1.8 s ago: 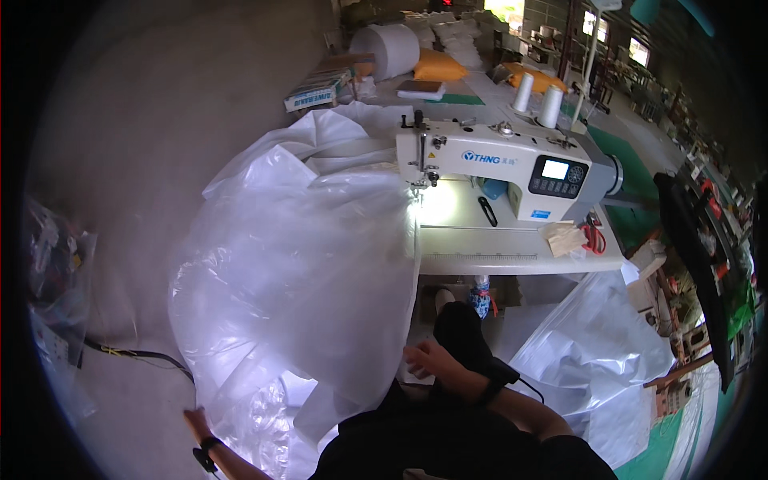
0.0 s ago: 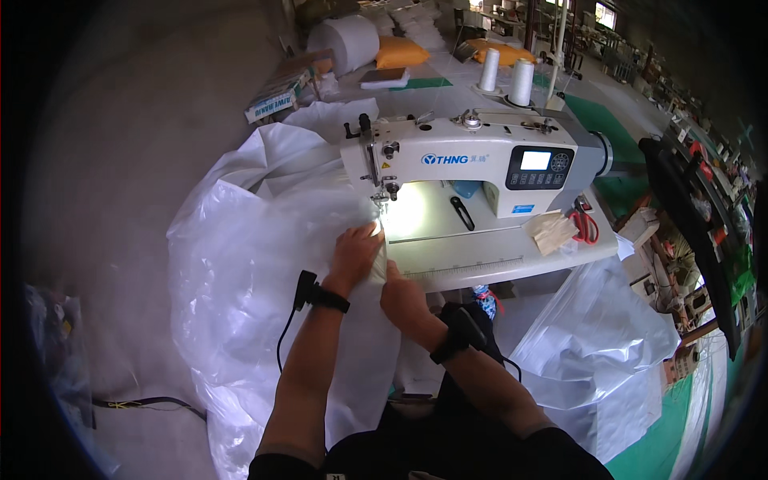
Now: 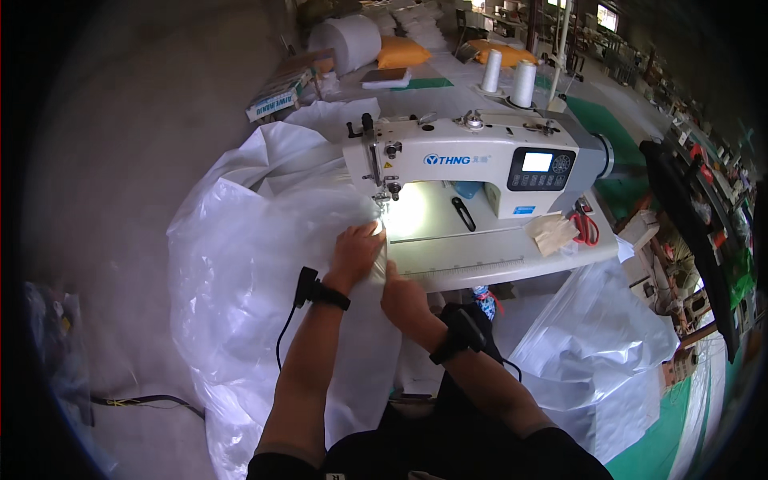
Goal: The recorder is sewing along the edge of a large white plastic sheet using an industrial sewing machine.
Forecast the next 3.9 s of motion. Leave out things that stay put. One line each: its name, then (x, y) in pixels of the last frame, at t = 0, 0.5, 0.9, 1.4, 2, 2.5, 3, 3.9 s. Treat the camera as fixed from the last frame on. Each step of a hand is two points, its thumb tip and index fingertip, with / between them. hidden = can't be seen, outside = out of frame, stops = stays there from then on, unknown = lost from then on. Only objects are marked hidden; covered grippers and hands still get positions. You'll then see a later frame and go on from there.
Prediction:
large white plastic sheet: (276, 258) (282, 246) (279, 237) (268, 280) (282, 296) (283, 285) (284, 275) (288, 242)
left hand: (375, 244)/(380, 234) (303, 269)/(293, 254) (303, 238)/(292, 223) (316, 269)/(301, 252) (358, 346)/(349, 331) (352, 342)/(349, 337) (401, 379)/(392, 382) (278, 254)/(270, 239)
right hand: (391, 292)/(397, 266) (390, 275)/(393, 250) (385, 249)/(391, 230) (381, 366)/(380, 359) (388, 338)/(381, 335) (390, 337)/(380, 337) (390, 304)/(395, 291) (387, 261)/(389, 237)

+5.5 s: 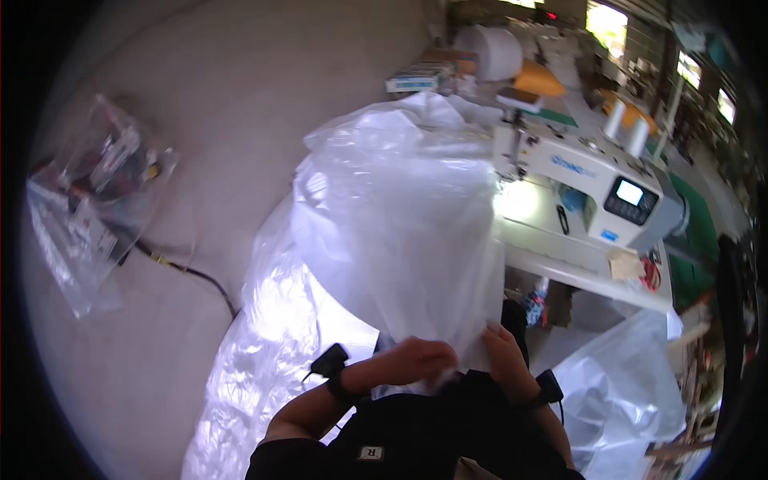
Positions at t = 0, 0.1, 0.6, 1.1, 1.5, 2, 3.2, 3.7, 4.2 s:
large white plastic sheet: (402, 228) (399, 224) (400, 207) (393, 216) (399, 219) (416, 222) (404, 235) (414, 231) (411, 218)
left hand: (444, 360)/(450, 354) (444, 359)/(453, 355) (352, 188)/(362, 189) (235, 255)/(233, 242) (331, 316)/(327, 295) (473, 353)/(467, 347) (448, 358)/(442, 363) (468, 367)/(475, 356) (420, 345)/(425, 326)
right hand: (484, 328)/(474, 324) (485, 333)/(475, 326) (481, 331)/(473, 331) (473, 344)/(465, 345) (475, 339)/(467, 338) (486, 336)/(476, 329) (482, 338)/(472, 332) (486, 336)/(475, 327) (495, 346)/(494, 327)

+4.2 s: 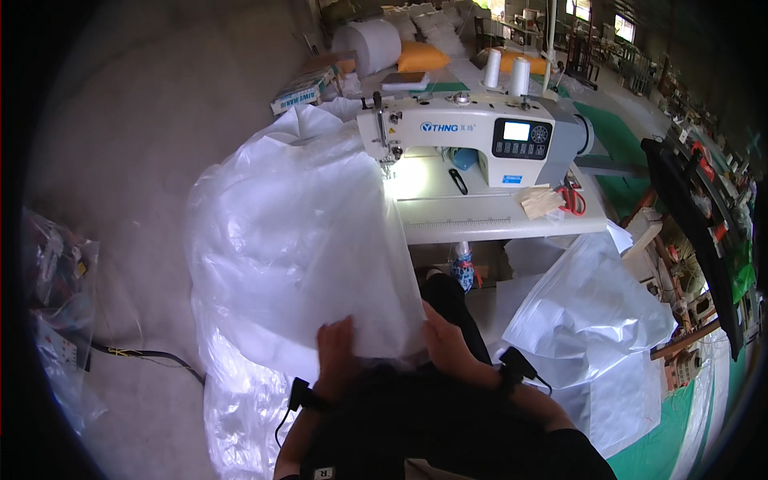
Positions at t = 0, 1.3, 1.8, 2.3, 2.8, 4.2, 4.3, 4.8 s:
large white plastic sheet: (300, 234) (297, 189) (290, 176) (292, 177) (289, 172) (288, 161) (289, 160) (288, 173)
left hand: (357, 349)/(354, 330) (255, 244)/(252, 227) (265, 223)/(264, 211) (253, 219)/(256, 209) (234, 196)/(233, 197) (238, 142)/(241, 144) (239, 142)/(242, 143) (249, 235)/(248, 233)
right hand: (425, 327)/(417, 308) (388, 261)/(389, 242) (391, 220)/(394, 215) (387, 211)/(393, 216) (393, 180)/(391, 184) (380, 169)/(380, 170) (378, 165)/(377, 161) (376, 225)/(375, 214)

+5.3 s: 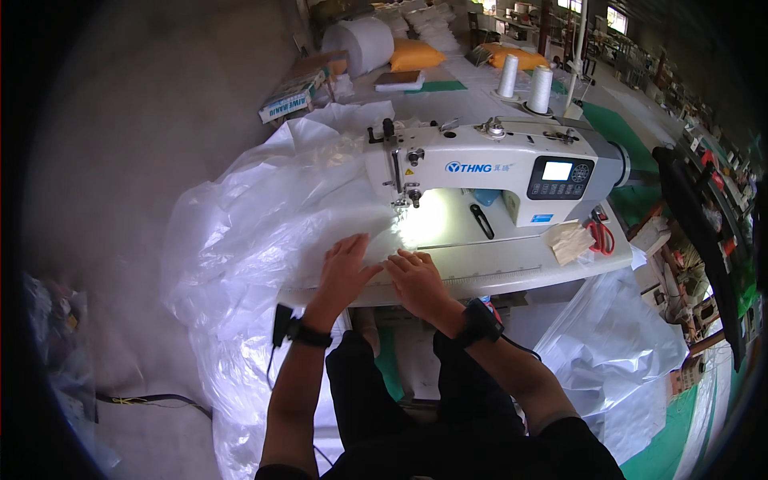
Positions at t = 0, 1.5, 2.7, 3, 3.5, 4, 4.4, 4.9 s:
left hand: (370, 262)/(365, 245) (380, 248)/(382, 243) (399, 273)/(408, 263) (404, 264)/(405, 259) (402, 253)/(403, 248) (397, 247)/(394, 247) (399, 258)/(404, 244) (392, 252)/(399, 240)
right hand: (397, 280)/(390, 262) (391, 234)/(382, 228) (428, 255)/(416, 243) (425, 260)/(413, 252) (414, 246)/(413, 245) (409, 244)/(410, 243) (407, 243)/(414, 246) (419, 250)/(411, 242)

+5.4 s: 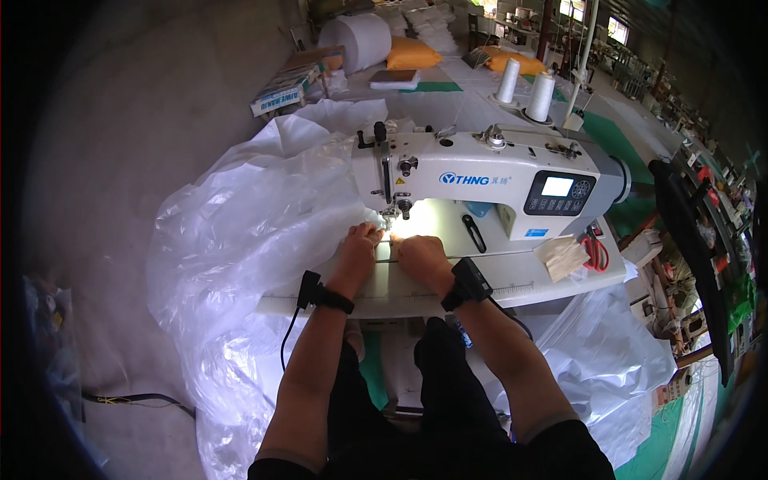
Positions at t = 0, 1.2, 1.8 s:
large white plastic sheet: (254, 218) (252, 220) (228, 239)
left hand: (376, 241)/(383, 232) (281, 265)/(275, 249) (235, 297)/(232, 287)
right hand: (404, 252)/(406, 253) (405, 249)/(409, 251) (366, 368)/(354, 368)

